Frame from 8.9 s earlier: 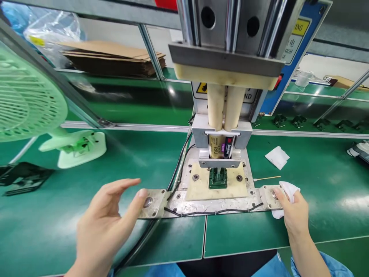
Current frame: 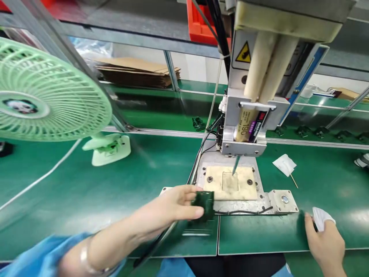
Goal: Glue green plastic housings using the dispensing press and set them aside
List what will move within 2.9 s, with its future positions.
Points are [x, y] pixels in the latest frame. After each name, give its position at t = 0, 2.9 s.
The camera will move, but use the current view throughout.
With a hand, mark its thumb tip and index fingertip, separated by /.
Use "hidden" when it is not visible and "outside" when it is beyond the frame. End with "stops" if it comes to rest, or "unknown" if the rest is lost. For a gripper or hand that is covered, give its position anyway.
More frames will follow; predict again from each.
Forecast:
green plastic housing: [201, 208] [231, 172]
white wiping cloth: [322, 219] outside
wooden cotton swab: [294, 181] outside
right hand: [306, 213]/[316, 227] outside

